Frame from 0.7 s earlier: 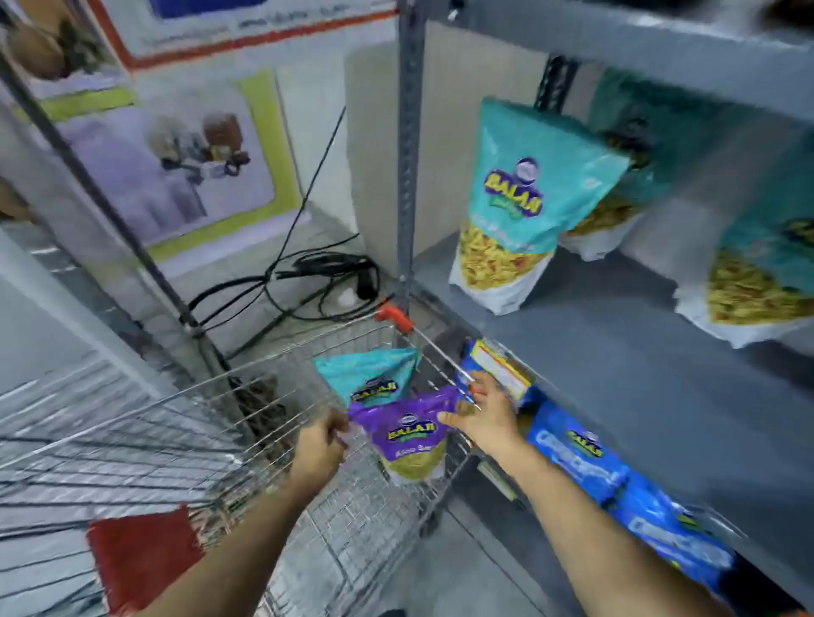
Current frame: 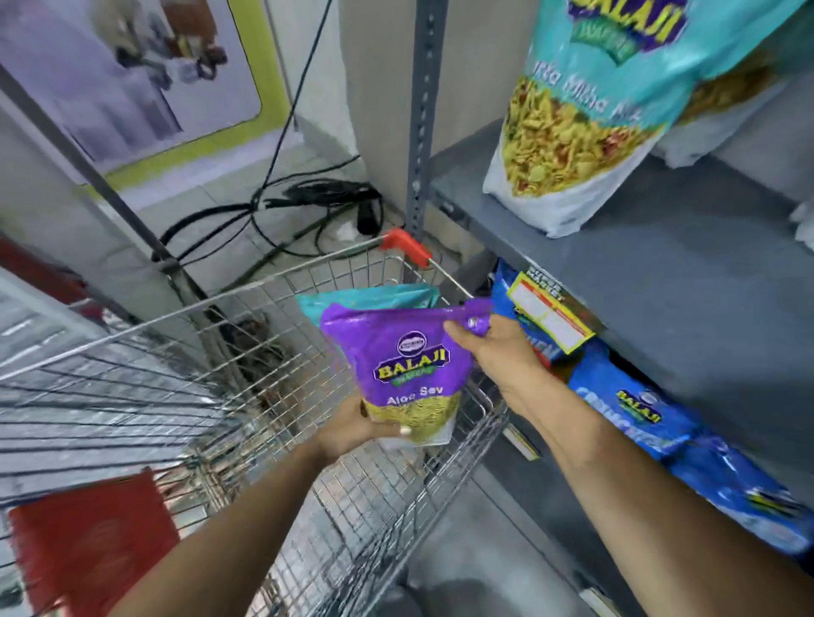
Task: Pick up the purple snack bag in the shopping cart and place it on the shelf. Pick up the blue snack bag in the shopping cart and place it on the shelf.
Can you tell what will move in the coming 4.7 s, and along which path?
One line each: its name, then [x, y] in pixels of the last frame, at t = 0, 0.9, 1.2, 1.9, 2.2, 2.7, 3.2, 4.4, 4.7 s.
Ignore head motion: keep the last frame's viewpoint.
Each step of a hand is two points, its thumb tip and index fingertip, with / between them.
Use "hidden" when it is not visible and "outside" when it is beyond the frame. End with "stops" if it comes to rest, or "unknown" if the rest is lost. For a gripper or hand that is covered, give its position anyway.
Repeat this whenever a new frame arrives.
purple Balaji Aloo Sev bag: [407, 374] outside outside outside stops
teal Balaji snack mix bag: [362, 302] [362, 302] [362, 302] [362, 302] [362, 302] [373, 332] [381, 330] outside outside
left hand: [401, 441]/[402, 408] outside outside outside [440, 366]/[444, 366] [340, 391]/[321, 345] [374, 389]/[372, 357] outside [772, 276]/[757, 227]

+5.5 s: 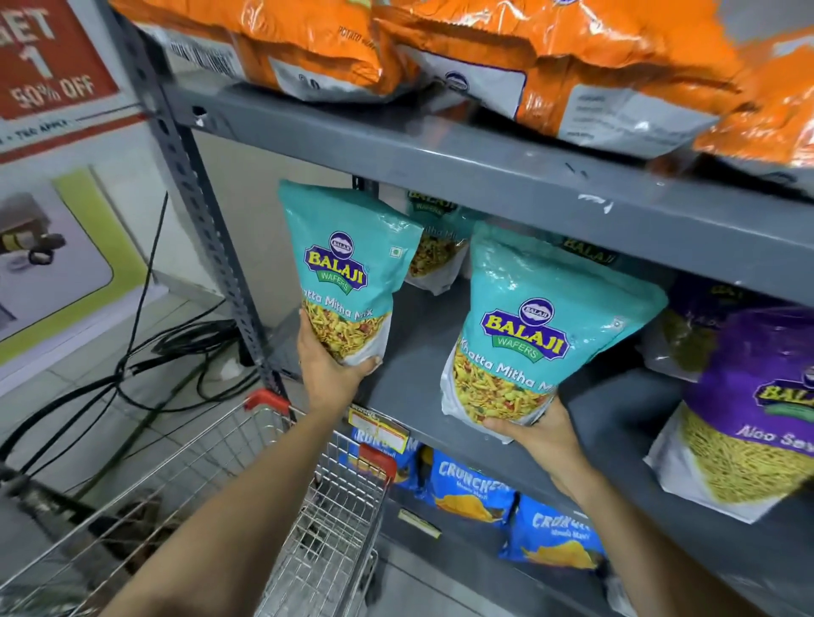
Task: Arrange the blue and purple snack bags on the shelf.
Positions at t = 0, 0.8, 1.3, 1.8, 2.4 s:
teal Balaji snack mix bag: [343, 274] [341, 277] [334, 281] [338, 301] [338, 301]
left hand: [382, 361]/[307, 309] [374, 363]/[302, 318] [369, 367]/[296, 326] [571, 461]/[563, 469] [731, 509]/[675, 442]
right hand: [483, 427]/[516, 380] [499, 452]/[522, 403] [502, 435]/[519, 398] [697, 517]/[724, 528] outside

